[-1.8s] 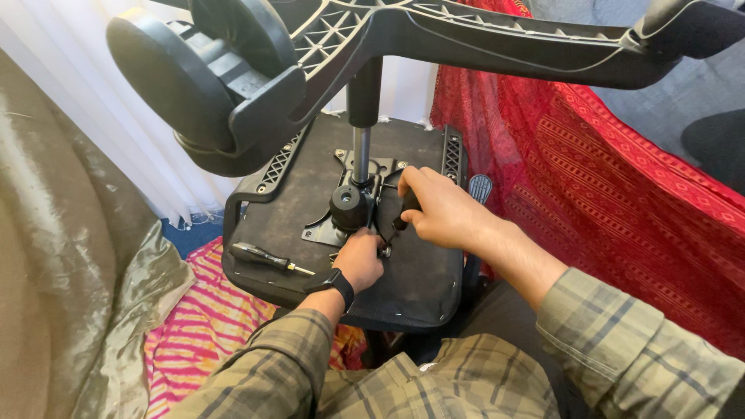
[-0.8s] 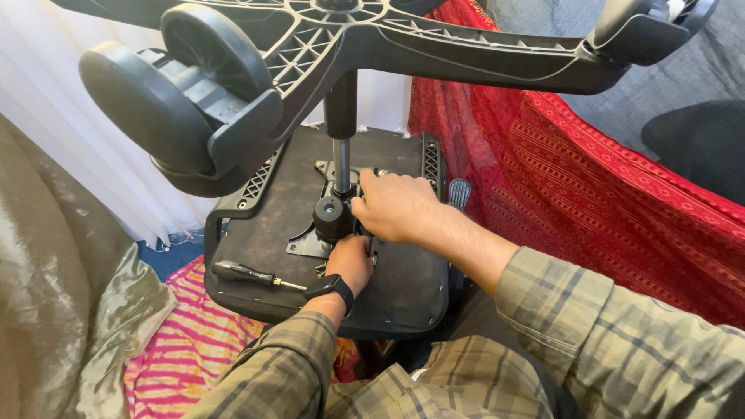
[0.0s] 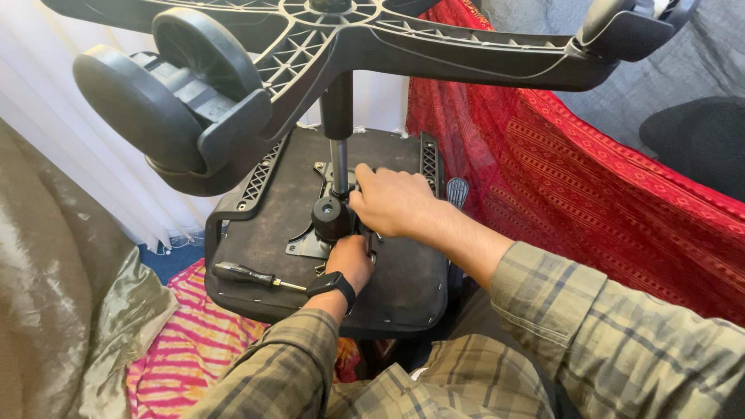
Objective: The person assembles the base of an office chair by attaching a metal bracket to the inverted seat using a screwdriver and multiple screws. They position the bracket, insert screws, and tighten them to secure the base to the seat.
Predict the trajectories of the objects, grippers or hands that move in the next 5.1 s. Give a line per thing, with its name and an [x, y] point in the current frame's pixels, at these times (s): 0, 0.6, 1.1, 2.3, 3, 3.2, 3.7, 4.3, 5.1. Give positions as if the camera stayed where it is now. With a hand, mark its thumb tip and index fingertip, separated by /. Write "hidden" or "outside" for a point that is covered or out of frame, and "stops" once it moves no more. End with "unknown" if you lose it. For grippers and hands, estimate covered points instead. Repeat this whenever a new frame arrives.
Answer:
right hand: [358, 197]/[369, 186] [363, 197]/[363, 184] [353, 207]/[357, 190] [345, 207]/[365, 190] [353, 197]/[371, 183] [356, 209]/[366, 185] [345, 210]/[366, 200] [341, 200]/[363, 191] [344, 193]/[364, 185]

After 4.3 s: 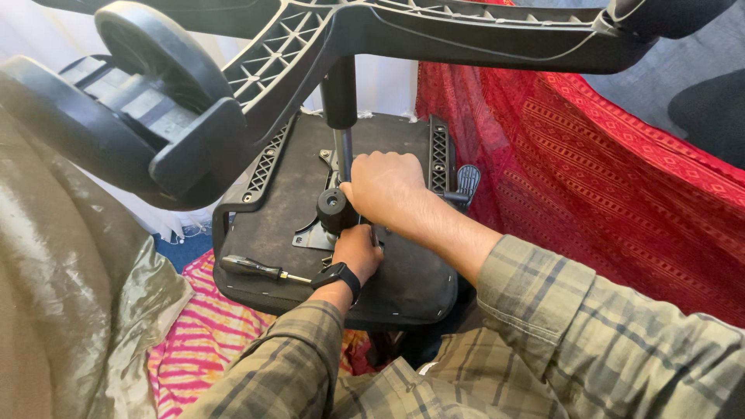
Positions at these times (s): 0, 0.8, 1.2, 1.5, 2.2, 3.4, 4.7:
right hand: [345, 190]/[367, 180] [348, 182]/[369, 173] [358, 206]/[359, 186] [358, 201]/[363, 180] [372, 205]/[359, 193] [361, 213]/[363, 190] [367, 205]/[361, 191]

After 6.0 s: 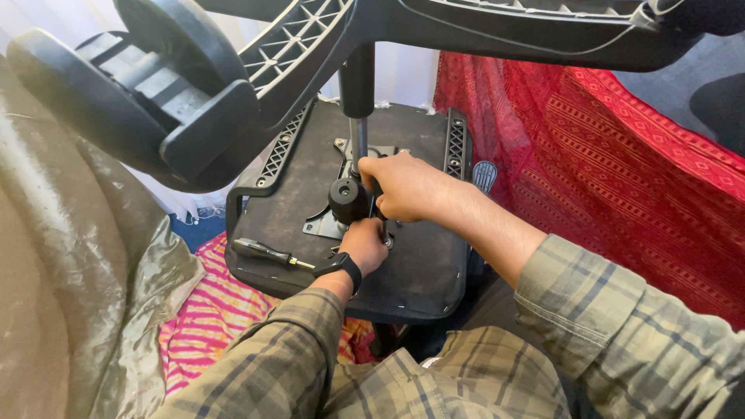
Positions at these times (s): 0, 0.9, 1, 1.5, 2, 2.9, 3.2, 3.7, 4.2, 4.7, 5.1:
black-handled screwdriver: [382, 218] [383, 220] [384, 218] [385, 215] [384, 214] hidden hidden [386, 222] [402, 222] [421, 261] [411, 250]
left hand: [381, 239]/[382, 238] [381, 239]/[382, 238] [382, 238]/[382, 237] [381, 240]/[381, 237] [380, 243]/[382, 238] [384, 236]/[383, 236] [382, 238]/[383, 235] [379, 242]/[383, 235] [354, 245]/[367, 238] [312, 238]/[319, 232] [378, 284]/[362, 256]
right hand: [384, 203]/[375, 187] [374, 202]/[389, 169] [377, 201]/[383, 169] [379, 195]/[391, 167] [372, 190]/[393, 167] [369, 209]/[363, 178] [372, 208]/[370, 179] [371, 191]/[393, 170] [409, 216]/[408, 191] [436, 276]/[445, 277] [405, 277]/[416, 284]

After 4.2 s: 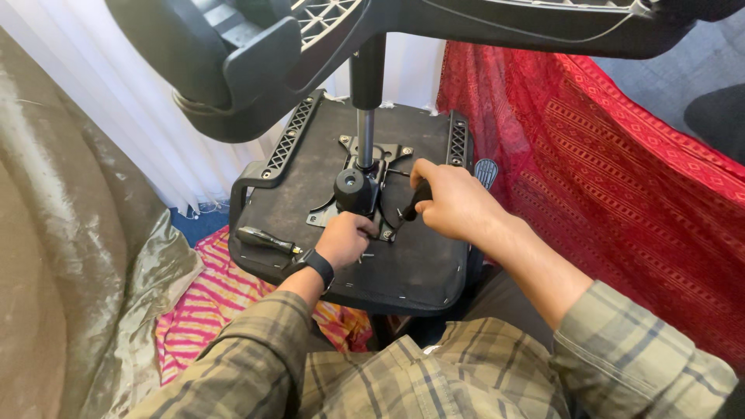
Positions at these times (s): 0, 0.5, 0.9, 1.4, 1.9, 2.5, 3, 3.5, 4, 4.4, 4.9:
black-handled screwdriver: [411, 212] [428, 253] [417, 242] [408, 257] [404, 254] [400, 249] [401, 248] [404, 242] [401, 233] [419, 230] [412, 240]
bunch of metal screws: hidden [346, 245] [346, 245] [346, 245] [346, 245] [346, 245] [346, 245] [359, 243] [373, 241] [342, 239] hidden
left hand: [360, 238]/[373, 232] [321, 229]/[327, 223] [384, 275]/[369, 248] [366, 268]/[367, 246] [370, 258]/[365, 238] [368, 260]/[368, 234] [375, 261]/[372, 240] [378, 248]/[367, 243] [375, 232]/[378, 235] [339, 220]/[344, 223] [354, 250]/[330, 232]
right hand: [418, 207]/[418, 182] [442, 267]/[450, 269] [411, 269]/[421, 275] [406, 275]/[417, 281] [402, 273]/[413, 275] [400, 268]/[414, 271] [403, 269]/[417, 270] [399, 261]/[412, 266] [393, 254]/[398, 261] [411, 251]/[420, 258] [408, 261]/[416, 270]

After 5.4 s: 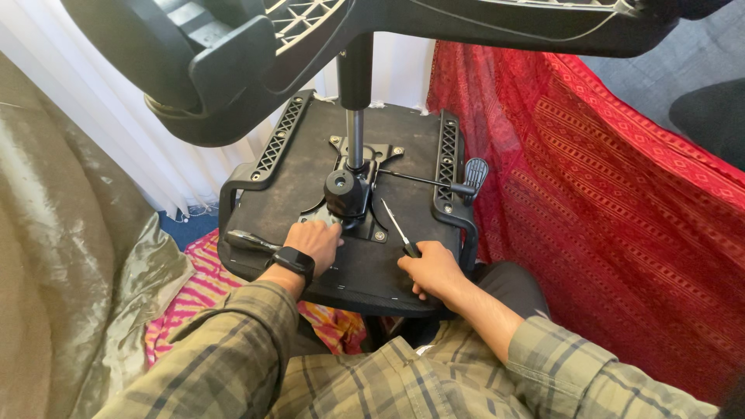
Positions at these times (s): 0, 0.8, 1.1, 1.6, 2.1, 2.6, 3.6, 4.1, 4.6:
black-handled screwdriver: [406, 241] [407, 239] [408, 242] [407, 241] [411, 222] [399, 199] [443, 201] [457, 200] [454, 203]
bunch of metal screws: hidden [319, 231] [311, 234] [316, 237] [321, 241] [366, 260] [363, 266] [322, 272] [339, 259]
left hand: [343, 240]/[331, 237] [325, 218]/[322, 232] [300, 220]/[319, 220] [329, 257]/[309, 245] [325, 222]/[320, 234] [369, 245]/[380, 247] [363, 245]/[372, 252] [316, 253]/[338, 255] [332, 242]/[357, 242]
right hand: [402, 261]/[410, 270] [400, 258]/[407, 269] [401, 261]/[408, 273] [400, 260]/[407, 272] [405, 242]/[410, 248] [392, 216]/[401, 212] [436, 222]/[444, 229] [454, 218]/[466, 208] [451, 226]/[469, 210]

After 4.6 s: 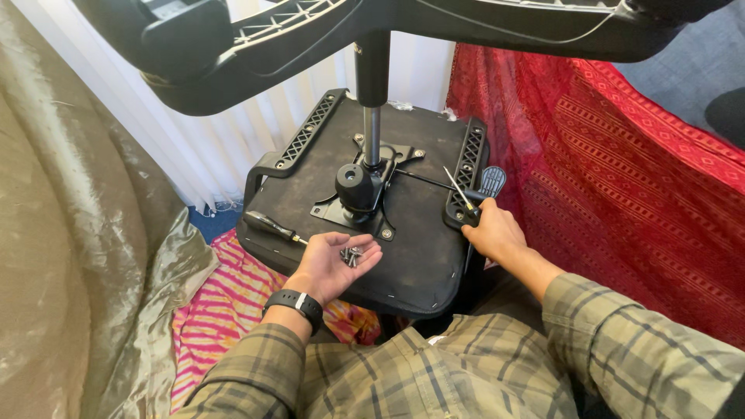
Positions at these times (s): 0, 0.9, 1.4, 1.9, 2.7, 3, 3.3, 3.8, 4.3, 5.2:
black-handled screwdriver: [469, 205] [432, 241] [390, 263] [382, 250] [424, 185] [420, 185] [416, 192] [426, 182] [426, 183] [428, 221]
bunch of metal screws: [350, 255] [367, 252] [349, 246] [337, 235] [399, 214] [403, 215] [407, 216] [406, 217] [405, 208] hidden
left hand: [344, 238]/[369, 239] [370, 230]/[378, 234] [352, 230]/[358, 226] [339, 215]/[347, 212] [397, 194]/[421, 194] [398, 193]/[423, 197] [406, 187]/[425, 195] [400, 192]/[424, 200] [389, 183]/[418, 188] [415, 217]/[414, 223]
right hand: [465, 228]/[484, 212] [437, 259]/[447, 271] [387, 285]/[402, 298] [377, 271]/[382, 286] [412, 210]/[413, 203] [419, 211]/[417, 201] [420, 217]/[416, 200] [418, 206]/[418, 204] [418, 211]/[419, 201] [434, 243]/[432, 232]

